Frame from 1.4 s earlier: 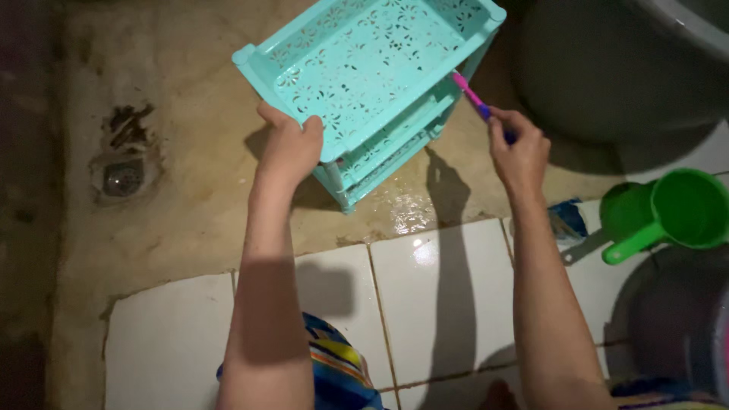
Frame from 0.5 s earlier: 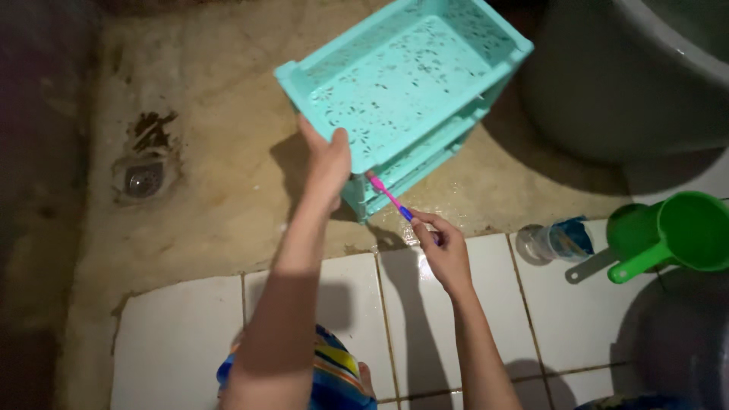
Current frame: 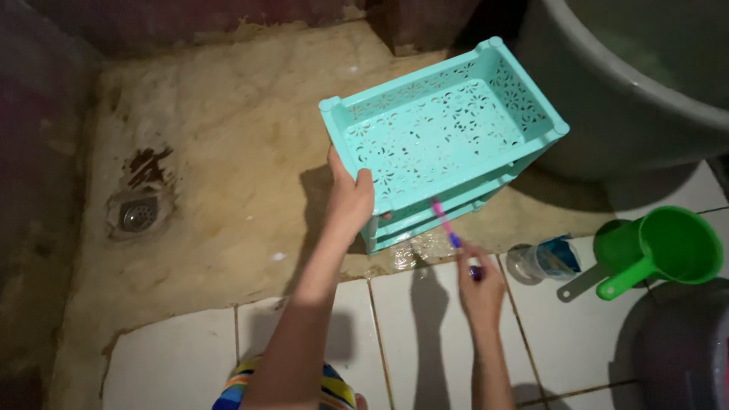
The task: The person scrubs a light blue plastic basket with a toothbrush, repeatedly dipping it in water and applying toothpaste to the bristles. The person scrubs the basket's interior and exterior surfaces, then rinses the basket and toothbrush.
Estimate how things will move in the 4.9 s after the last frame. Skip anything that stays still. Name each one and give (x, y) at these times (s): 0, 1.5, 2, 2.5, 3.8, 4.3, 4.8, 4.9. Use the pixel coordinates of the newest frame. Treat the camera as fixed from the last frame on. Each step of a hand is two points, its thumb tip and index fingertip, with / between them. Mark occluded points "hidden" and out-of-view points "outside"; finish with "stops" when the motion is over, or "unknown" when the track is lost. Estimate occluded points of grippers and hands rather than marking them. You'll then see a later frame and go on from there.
pink and blue toothbrush: (453, 238) (455, 226) (435, 235) (450, 186) hidden hidden (480, 169) (461, 177)
left hand: (362, 174)/(333, 142) (365, 158)/(352, 138) (366, 154)/(350, 131) (365, 158)/(348, 136) (366, 157)/(349, 130) (364, 154)/(350, 129) (365, 153)/(349, 124) (363, 156)/(349, 131)
right hand: (461, 251)/(460, 243) (468, 240)/(468, 245) (447, 252)/(449, 244) (445, 190)/(451, 179) (444, 166)/(448, 139) (449, 172)/(451, 148) (470, 182)/(471, 165) (460, 192)/(462, 167)

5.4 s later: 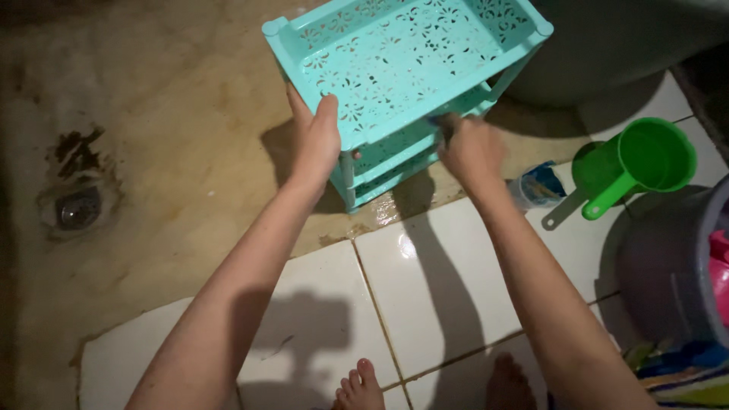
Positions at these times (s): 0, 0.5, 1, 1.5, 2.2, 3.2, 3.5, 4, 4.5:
light blue tiered plastic basket: (404, 77) (401, 78) (395, 85) (394, 91) (393, 92) (408, 88) stops
pink and blue toothbrush: (437, 121) (461, 111) (451, 104) hidden hidden hidden hidden (399, 134) (414, 131)
left hand: (330, 97)/(303, 69) (328, 99)/(300, 70) (329, 102)/(305, 75) (328, 101)/(297, 71) (327, 99)/(299, 67) (325, 91)/(308, 87) (339, 117)/(313, 89) (333, 119)/(307, 87) (332, 119)/(305, 83)
right hand: (452, 130)/(445, 119) (467, 124)/(464, 116) (452, 111)/(459, 108) (409, 106)/(412, 89) (391, 114)/(396, 95) (395, 109)/(393, 91) (398, 115)/(400, 94) (409, 152)/(406, 138) (432, 141)/(429, 122)

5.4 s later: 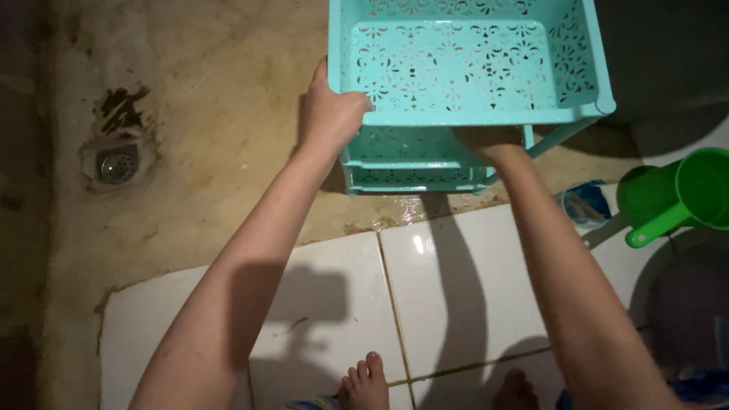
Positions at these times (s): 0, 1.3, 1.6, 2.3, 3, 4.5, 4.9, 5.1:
pink and blue toothbrush: hidden hidden (409, 130) hidden hidden (457, 105) (426, 123) hidden
left hand: (366, 103)/(346, 57) (357, 96)/(346, 58) (357, 101)/(351, 63) (357, 95)/(345, 53) (355, 95)/(346, 55) (356, 34)/(357, 47) stops
right hand: (443, 119)/(449, 109) (443, 114)/(446, 97) (430, 116)/(435, 94) (434, 134)/(436, 111) (425, 118)/(434, 86) (463, 121)/(473, 114) (451, 122)/(459, 115) (467, 87)/(470, 65)

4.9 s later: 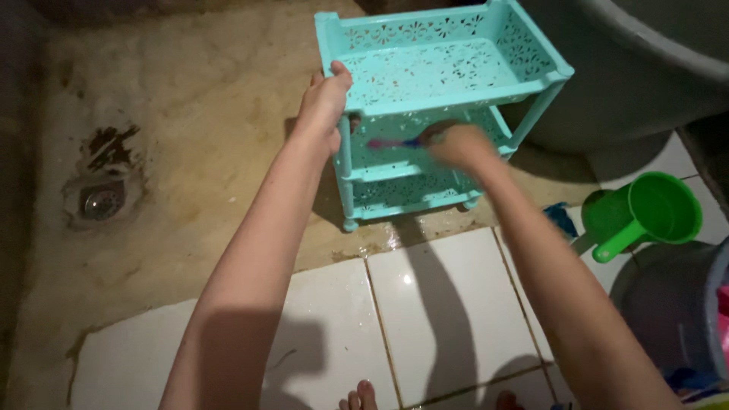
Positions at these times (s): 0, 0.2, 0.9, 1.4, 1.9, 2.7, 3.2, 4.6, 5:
light blue tiered plastic basket: (433, 107) (432, 106) (434, 103) (435, 101) (435, 102) (435, 101) (428, 103) (430, 108) (415, 100)
pink and blue toothbrush: (408, 142) hidden hidden hidden hidden hidden hidden (365, 188) (375, 165)
left hand: (346, 62)/(346, 70) (343, 59)/(344, 72) (341, 60)/(342, 70) (343, 60)/(346, 73) (344, 63)/(345, 72) (343, 60)/(346, 75) (338, 57)/(341, 70) (340, 93)/(340, 100) (331, 96)/(332, 92)
right hand: (430, 140)/(436, 135) (441, 108)/(442, 91) (404, 95)/(403, 76) (417, 90)/(421, 73) (432, 100)/(438, 83) (450, 85)/(461, 70) (446, 97)/(454, 82) (382, 203)/(374, 191) (382, 179)/(379, 169)

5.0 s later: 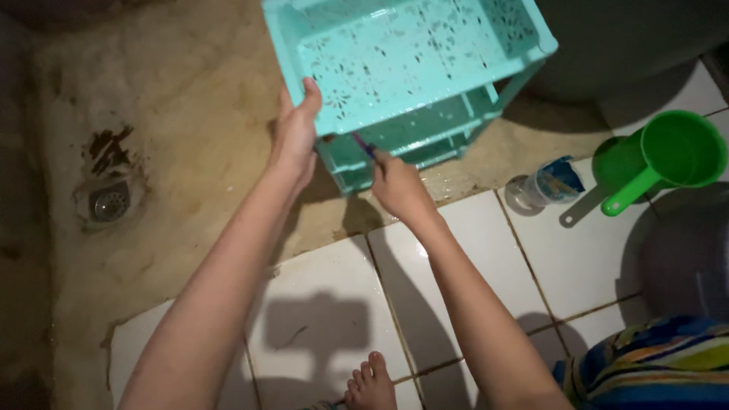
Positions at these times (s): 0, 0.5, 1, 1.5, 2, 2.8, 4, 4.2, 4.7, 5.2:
light blue tiered plastic basket: (404, 75) (409, 60) (410, 62) (412, 66) (413, 72) (413, 72) (425, 61) stops
pink and blue toothbrush: (369, 149) (376, 157) (461, 146) (443, 152) (433, 159) (443, 162) (432, 151) (413, 164) (463, 145) (409, 161)
left hand: (311, 82)/(314, 75) (316, 92)/(309, 77) (304, 72)/(304, 81) (307, 76)/(311, 77) (309, 80)/(314, 78) (311, 79)/(313, 78) (320, 76)/(330, 110) (321, 78)/(332, 93) stops
right hand: (377, 164)/(374, 153) (388, 171)/(388, 159) (460, 151)/(463, 134) (434, 157)/(434, 146) (421, 152)/(425, 148) (431, 154)/(434, 167) (439, 154)/(444, 149) (420, 171)/(421, 162) (465, 150)/(463, 147) (410, 164)/(416, 169)

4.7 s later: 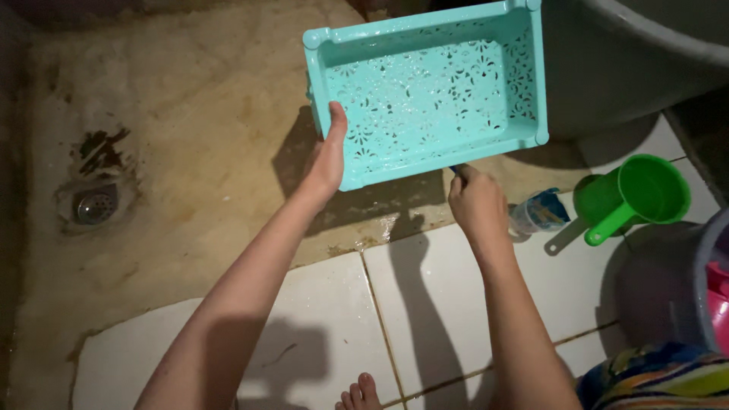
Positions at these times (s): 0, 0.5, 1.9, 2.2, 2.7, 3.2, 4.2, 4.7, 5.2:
light blue tiered plastic basket: (427, 93) (428, 96) (422, 94) (423, 95) (424, 95) (426, 97) (423, 92) (428, 83) (420, 64)
pink and blue toothbrush: (458, 172) (407, 184) (458, 180) (462, 171) (470, 165) (429, 185) (467, 177) (455, 173) (413, 161)
left hand: (334, 104)/(332, 109) (336, 105)/(332, 114) (331, 104)/(327, 107) (330, 103)/(327, 108) (331, 103)/(328, 107) (333, 104)/(329, 110) (332, 101)/(331, 108) (337, 97)/(337, 107) (353, 120)/(328, 92)
right hand: (460, 177)/(458, 174) (408, 187)/(412, 192) (439, 179)/(447, 174) (451, 164)/(452, 166) (464, 163)/(469, 159) (417, 176)/(423, 185) (454, 167)/(459, 175) (439, 163)/(442, 162) (408, 156)/(409, 151)

